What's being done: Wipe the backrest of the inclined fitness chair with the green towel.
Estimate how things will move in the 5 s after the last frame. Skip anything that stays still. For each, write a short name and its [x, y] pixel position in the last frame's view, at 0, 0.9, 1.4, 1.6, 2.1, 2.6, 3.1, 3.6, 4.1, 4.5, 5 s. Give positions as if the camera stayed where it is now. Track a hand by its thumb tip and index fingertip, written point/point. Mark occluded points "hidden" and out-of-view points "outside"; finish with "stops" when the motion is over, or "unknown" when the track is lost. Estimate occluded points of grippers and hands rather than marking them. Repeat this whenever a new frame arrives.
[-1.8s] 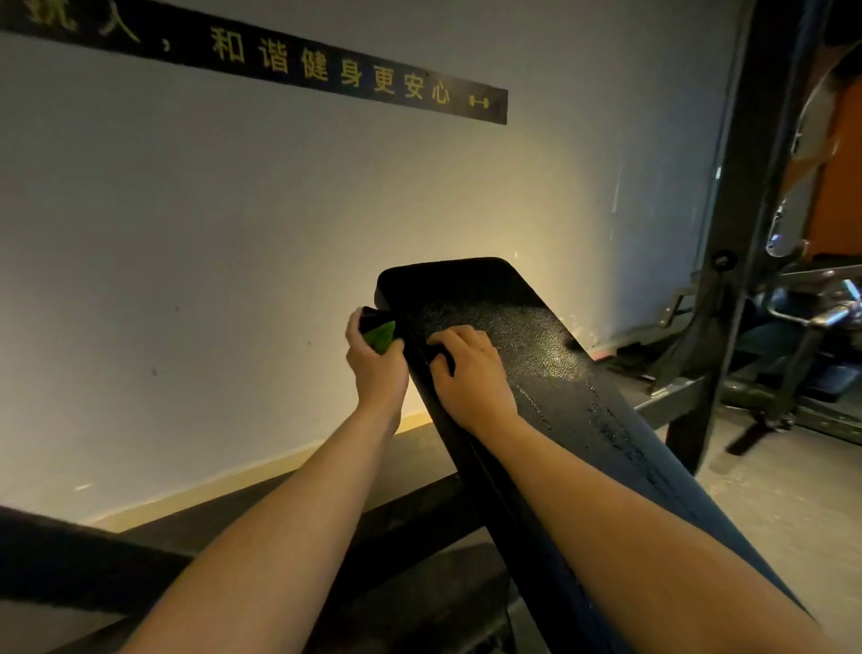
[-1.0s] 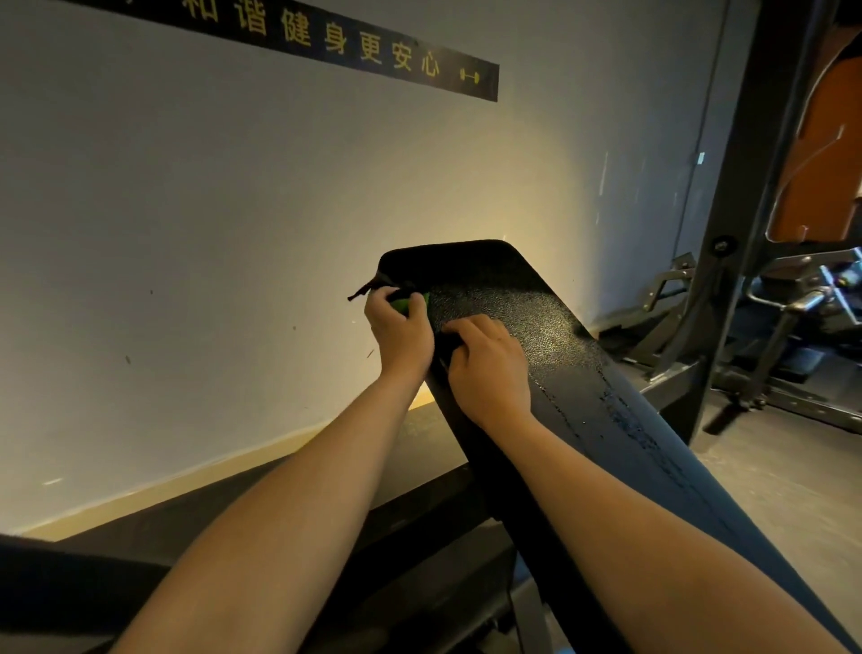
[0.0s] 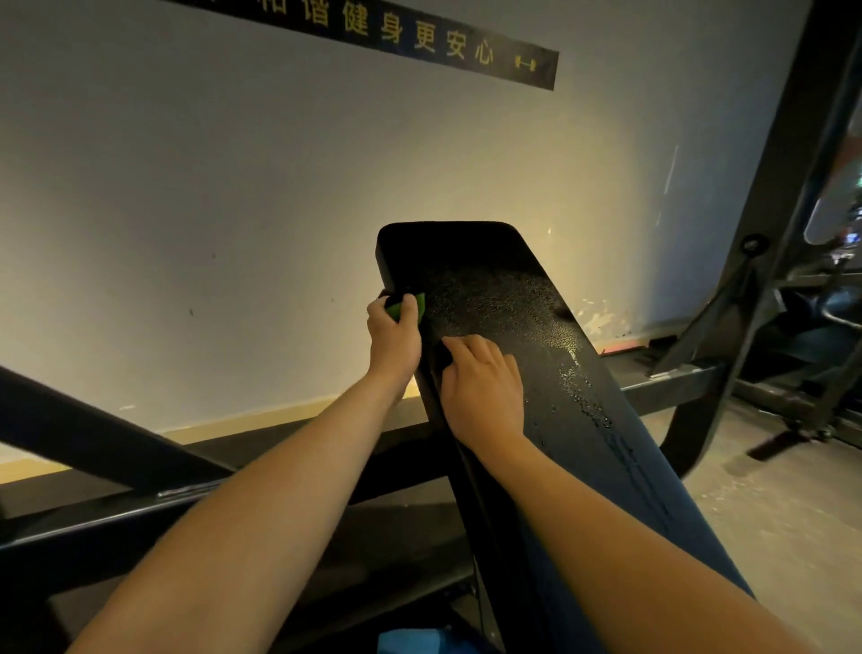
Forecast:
green and black towel: [404, 306] [413, 317] [417, 369] [424, 396] [417, 346] [433, 403] [432, 391] [539, 345] [457, 369] [482, 358] [470, 354]
left hand: [409, 298]/[395, 297] [424, 307]/[403, 304] [425, 368]/[407, 366] [434, 393]/[419, 388] [422, 344]/[405, 348] [440, 399]/[427, 398] [454, 404]/[420, 360] [464, 402]/[403, 352] [470, 399]/[443, 350] [468, 403]/[423, 353] [475, 420]/[427, 364]
right hand: [457, 365]/[452, 343] [479, 371]/[465, 350] [476, 380]/[463, 351] [478, 384]/[467, 352] [480, 388]/[473, 363] [479, 392]/[472, 364] [455, 389]/[448, 355] [525, 358]/[535, 331] [503, 380]/[457, 348] [494, 375]/[474, 334] [491, 368]/[472, 344]

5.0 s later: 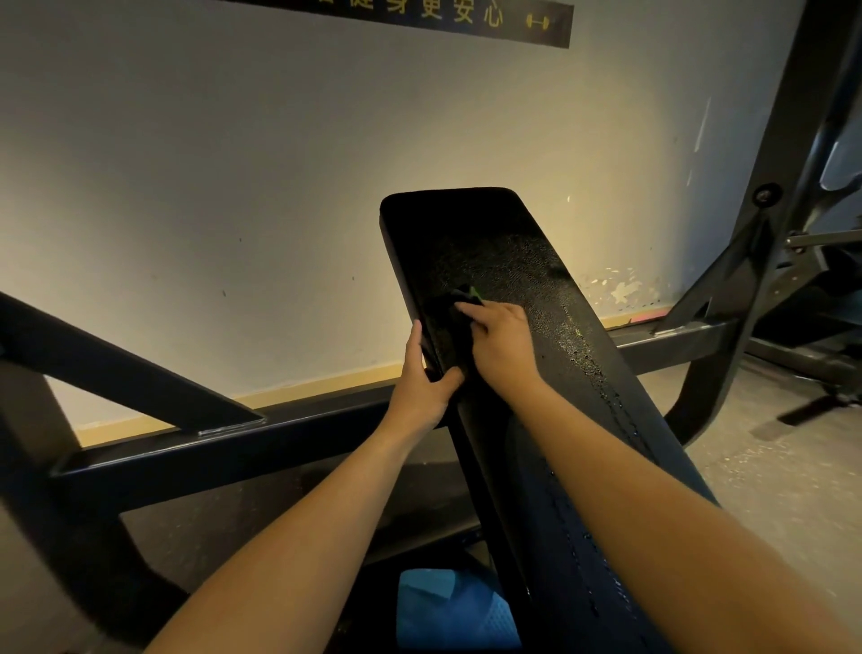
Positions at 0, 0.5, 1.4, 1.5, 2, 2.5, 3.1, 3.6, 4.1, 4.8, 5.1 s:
green and black towel: [462, 309] [495, 312] [520, 293] [504, 295] [566, 285] [598, 320] [567, 331] [549, 337] [653, 379] [594, 356] [604, 364]
left hand: [466, 366]/[423, 319] [467, 368]/[426, 322] [511, 343]/[497, 303] [519, 343]/[508, 305] [525, 343]/[515, 304] [523, 345]/[512, 311] [527, 357]/[515, 323] [527, 359]/[512, 324] [523, 360]/[510, 329] [504, 371]/[493, 336] [500, 378]/[450, 333]
right hand: [482, 320]/[465, 300] [519, 319]/[499, 300] [537, 307]/[521, 283] [522, 308]/[504, 287] [574, 306]/[562, 277] [617, 338]/[601, 306] [582, 354]/[578, 312] [551, 338]/[548, 335] [659, 383]/[656, 379] [605, 377]/[602, 345] [605, 388]/[609, 361]

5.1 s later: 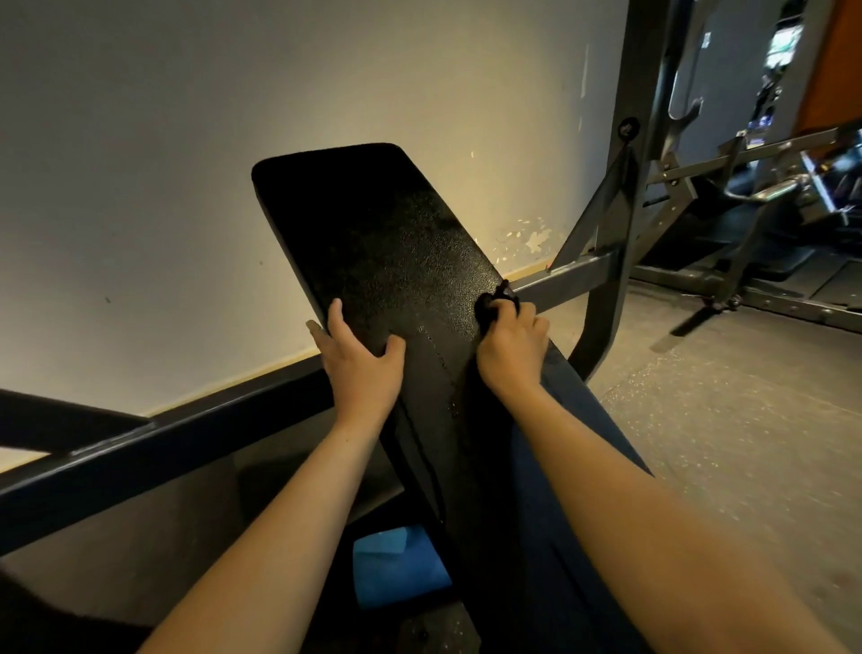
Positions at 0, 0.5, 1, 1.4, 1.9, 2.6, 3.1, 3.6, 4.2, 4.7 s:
green and black towel: [496, 305] [480, 290] [371, 316] [458, 295] [472, 314] [472, 331] [393, 356] [408, 355] [346, 335] [322, 364]
left hand: [397, 334]/[340, 298] [395, 339]/[325, 329] [392, 339]/[343, 323] [386, 345]/[326, 338] [405, 368]/[332, 350] [401, 385]/[337, 353] [400, 388]/[338, 352] [395, 397]/[337, 354] [388, 413]/[343, 359] [329, 377]/[304, 336]
right hand: [499, 327]/[501, 301] [487, 313]/[488, 278] [392, 325]/[360, 309] [473, 314]/[466, 286] [496, 350]/[477, 309] [508, 356]/[494, 320] [424, 384]/[402, 353] [438, 385]/[413, 353] [377, 347]/[349, 330] [338, 380]/[314, 336]

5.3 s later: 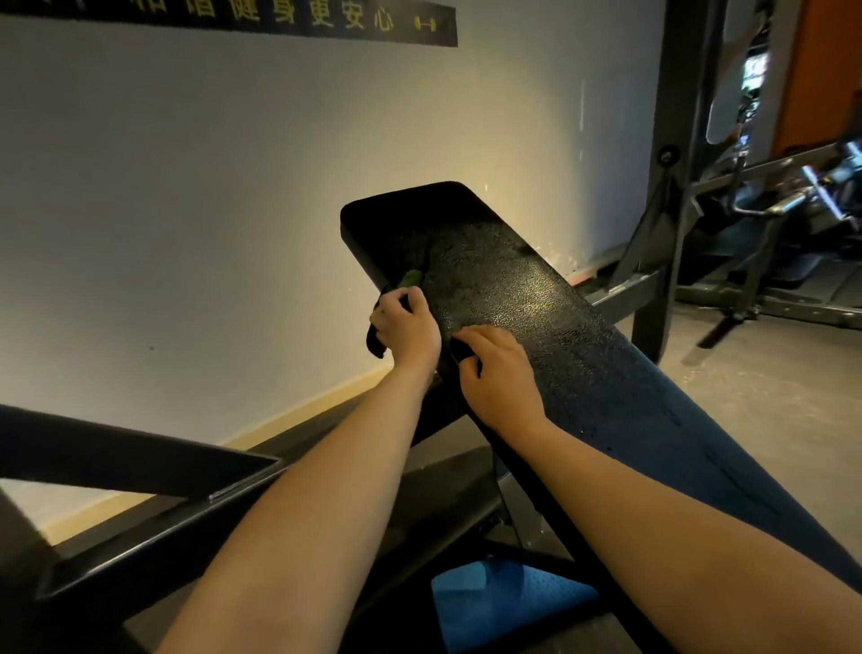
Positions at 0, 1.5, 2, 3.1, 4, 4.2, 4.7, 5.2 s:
green and black towel: [399, 297] [486, 418] [466, 373] [532, 436] [542, 459] [567, 504] [542, 455] [598, 554]
left hand: [414, 290]/[418, 294] [497, 416]/[482, 417] [469, 373]/[440, 367] [543, 435]/[539, 435] [547, 460]/[530, 455] [579, 504]/[565, 498] [551, 461]/[532, 456] [605, 553]/[592, 545]
right hand: [472, 357]/[459, 335] [520, 417]/[513, 397] [517, 417]/[508, 390] [580, 478]/[559, 444] [586, 492]/[566, 457] [596, 501]/[574, 460] [612, 514]/[590, 471] [622, 522]/[592, 473]

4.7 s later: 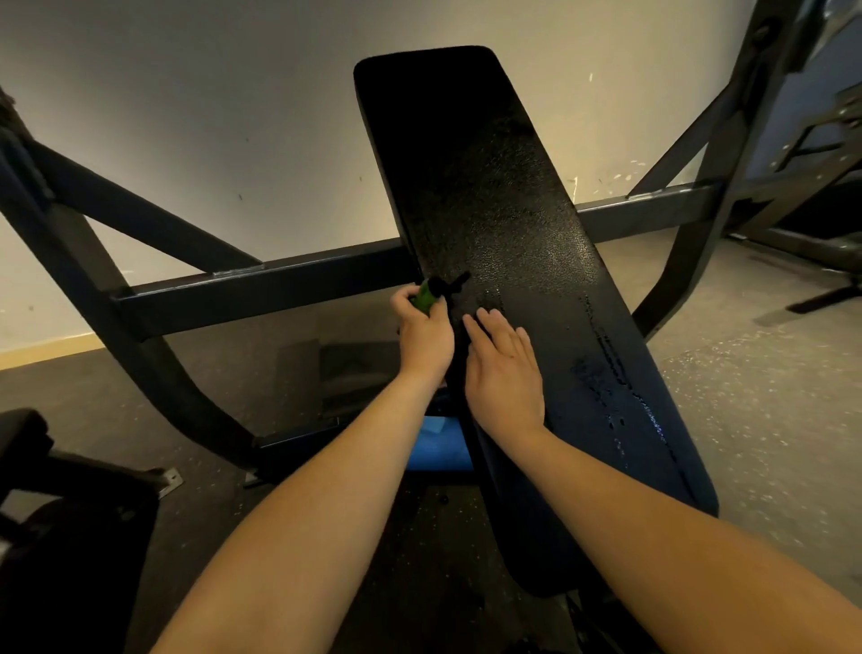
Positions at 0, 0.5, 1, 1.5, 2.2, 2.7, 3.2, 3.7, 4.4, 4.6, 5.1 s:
green and black towel: [432, 293] [445, 368] [469, 328] [490, 304] [459, 290] [578, 286] [607, 277] [616, 298] [637, 324] [560, 307] [626, 333]
left hand: [438, 298]/[425, 292] [451, 368]/[445, 362] [486, 351]/[468, 290] [470, 344]/[431, 298] [468, 341]/[424, 294] [491, 341]/[443, 293] [521, 341]/[502, 293] [524, 353]/[509, 302] [530, 378]/[516, 329] [528, 383]/[510, 337] [530, 384]/[512, 336]
right hand: [476, 351]/[474, 318] [481, 358]/[473, 318] [464, 330]/[464, 289] [497, 307]/[489, 282] [474, 292]/[454, 267] [592, 296]/[594, 268] [619, 288]/[619, 259] [630, 321]/[625, 288] [632, 336]/[636, 304] [542, 336]/[525, 306] [625, 345]/[623, 316]

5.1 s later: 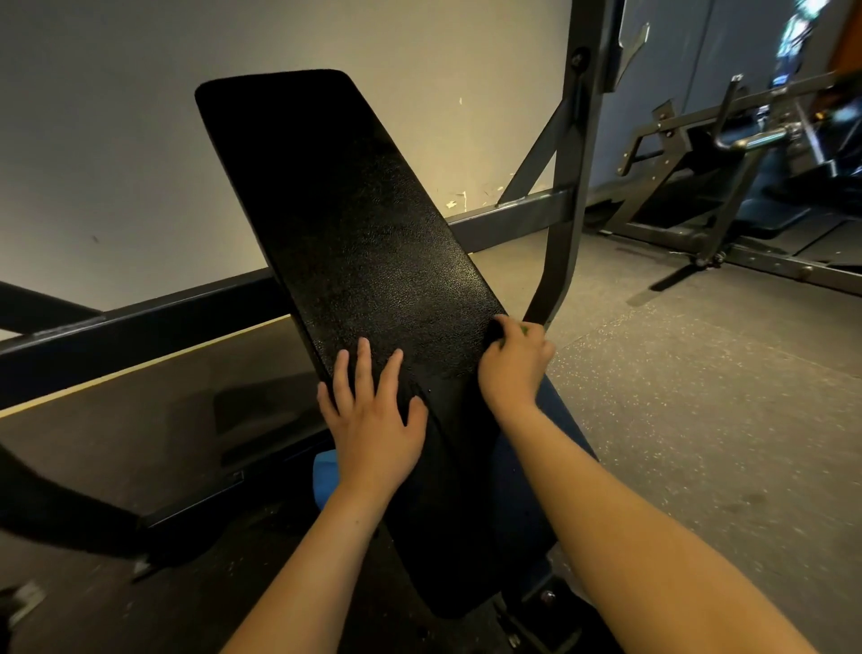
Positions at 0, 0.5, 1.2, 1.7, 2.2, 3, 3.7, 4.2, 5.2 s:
green and black towel: [504, 332] [514, 325] [464, 307] [355, 327] [342, 362] [350, 435] [312, 392] [356, 471] [364, 502]
left hand: [417, 399]/[395, 352] [411, 395]/[376, 342] [382, 387]/[312, 343] [360, 395]/[304, 354] [310, 402]/[321, 375] [321, 438]/[341, 414] [319, 389]/[319, 382] [366, 475]/[368, 473] [377, 512]/[378, 499]
right hand: [505, 343]/[499, 316] [499, 332]/[508, 316] [463, 320]/[462, 299] [368, 357]/[339, 331] [352, 396]/[332, 372] [358, 468]/[339, 430] [381, 461]/[382, 417] [392, 466]/[385, 424] [407, 472]/[394, 437]

